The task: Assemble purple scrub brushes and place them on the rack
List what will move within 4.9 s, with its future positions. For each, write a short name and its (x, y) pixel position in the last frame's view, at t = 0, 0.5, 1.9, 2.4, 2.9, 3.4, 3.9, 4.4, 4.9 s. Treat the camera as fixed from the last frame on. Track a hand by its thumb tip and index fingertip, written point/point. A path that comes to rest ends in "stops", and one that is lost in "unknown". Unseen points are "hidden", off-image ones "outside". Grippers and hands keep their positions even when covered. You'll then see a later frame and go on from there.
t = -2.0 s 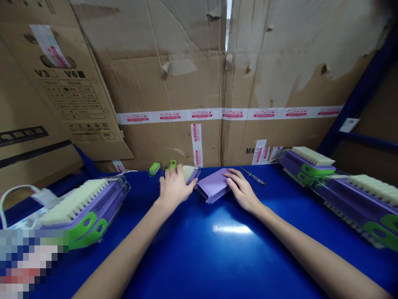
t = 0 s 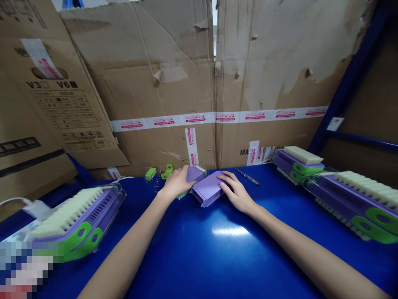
purple and green scrub brush: (190, 178) (145, 163) (125, 172) (127, 174) (130, 178) (130, 179) (130, 180) (124, 181) (127, 182)
left hand: (196, 180)/(190, 167) (156, 159)/(140, 152) (135, 169)/(116, 159) (137, 171)/(119, 161) (141, 175)/(125, 165) (142, 171)/(126, 165) (140, 176)/(125, 169) (143, 171)/(133, 166) (159, 178)/(162, 173)

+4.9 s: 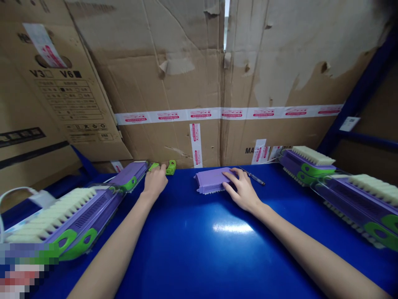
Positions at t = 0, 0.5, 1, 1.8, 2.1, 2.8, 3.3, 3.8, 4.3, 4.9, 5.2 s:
purple brush housing: (213, 180) (214, 179) (216, 178) (209, 174) (217, 178) (213, 178) (212, 179) (207, 183) stops
green end cap: (171, 168) (169, 168) (193, 175) (224, 180) (242, 170) (231, 180) (231, 180) (226, 182) stops
left hand: (162, 173)/(165, 168) (171, 175)/(172, 174) (188, 184)/(188, 185) (215, 196)/(219, 190) (211, 193)/(212, 178) (206, 188)/(204, 178) (205, 188)/(204, 180) (210, 191)/(205, 170) (207, 193)/(210, 171) (212, 193)/(216, 173) (216, 195)/(216, 171)
right hand: (224, 183)/(222, 173) (223, 185)/(223, 173) (224, 184)/(225, 171) (220, 187)/(224, 166) (235, 173)/(242, 159) (228, 175)/(230, 169) (226, 177)/(228, 171) (220, 186)/(222, 171) (222, 184)/(219, 172) (223, 182)/(219, 169) (222, 183)/(220, 169)

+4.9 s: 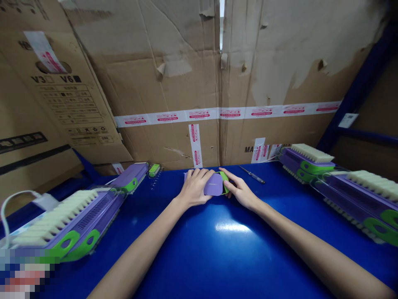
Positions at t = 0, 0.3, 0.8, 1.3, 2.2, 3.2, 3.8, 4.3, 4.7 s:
purple brush housing: (207, 184) (206, 182) (207, 182) (207, 183) (211, 177) (210, 170) stops
green end cap: (225, 182) (224, 181) (224, 181) (221, 177) (228, 174) (221, 176) stops
left hand: (213, 193)/(216, 173) (216, 195)/(216, 171) (216, 192)/(213, 169) (213, 192)/(215, 173) (211, 188)/(203, 170) (196, 178)/(195, 168) (157, 173)/(155, 174) stops
right hand: (223, 181)/(219, 168) (222, 182)/(220, 169) (223, 183)/(222, 167) (221, 185)/(221, 169) (228, 174)/(233, 166) (226, 184)/(225, 168) stops

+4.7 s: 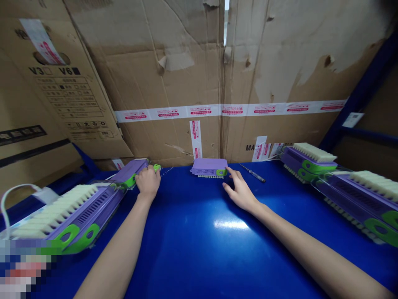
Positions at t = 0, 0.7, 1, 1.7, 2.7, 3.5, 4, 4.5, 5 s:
small white-bristled brush insert: (156, 169) (171, 164) (176, 167) (175, 170) (161, 166) (168, 164) (185, 172) (182, 171) (186, 169)
flat green plate: (156, 167) (166, 162) (174, 171) (173, 167) hidden hidden (187, 178) (188, 182) (188, 182)
clear plastic cover: hidden (174, 168) (183, 162) hidden (168, 166) (173, 169) (166, 172) stops
left hand: (158, 170)/(153, 171) (170, 162)/(171, 159) (174, 164)/(177, 163) (173, 170)/(176, 165) (166, 164)/(164, 160) (171, 166)/(169, 158) (187, 173)/(185, 167) (183, 171)/(183, 167) (187, 170)/(186, 164)

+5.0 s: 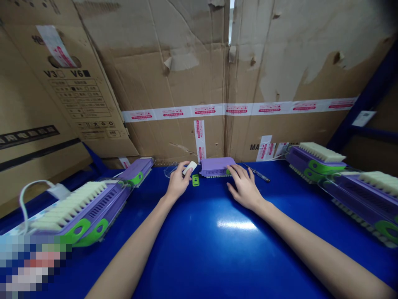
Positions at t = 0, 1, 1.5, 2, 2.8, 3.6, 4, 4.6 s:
small white-bristled brush insert: (190, 168) (185, 171) (182, 173) hidden hidden hidden (183, 177) (183, 177)
left hand: (191, 169)/(190, 163) (201, 183)/(198, 183) (189, 179)/(198, 174) (196, 181)/(196, 181) (180, 175)/(179, 172) (178, 174)/(175, 171) (173, 167)/(170, 168) (187, 176)/(183, 173)
right hand: (230, 182)/(226, 167) (230, 182)/(227, 166) (231, 180)/(228, 166) (231, 180)/(229, 166) (232, 180)/(229, 166) (232, 180)/(228, 165) (232, 180)/(229, 166) (239, 178)/(233, 162)

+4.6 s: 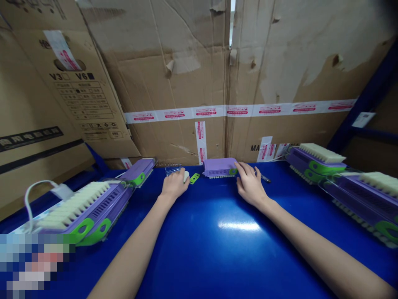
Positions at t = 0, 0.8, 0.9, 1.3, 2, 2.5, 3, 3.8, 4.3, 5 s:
flat green plate: (194, 178) (194, 178) (194, 178) (194, 178) (195, 176) (212, 186) (217, 188) (220, 185) stops
small screwdriver: (264, 177) (253, 171) (254, 171) (253, 173) (255, 175) stops
left hand: (188, 177)/(184, 173) (174, 172)/(172, 166) (173, 173)/(172, 167) (176, 172)/(173, 171) (194, 180)/(193, 181) (208, 190)/(208, 192) (165, 164)/(168, 161) (163, 169)/(167, 162) (169, 166)/(168, 166) (166, 157)/(166, 158)
right hand: (240, 178)/(234, 163) (256, 174)/(256, 162) (256, 174)/(255, 163) (255, 175)/(254, 165) (247, 173)/(245, 163) (228, 182)/(223, 172) (224, 194)/(215, 184) (225, 191)/(218, 183) stops

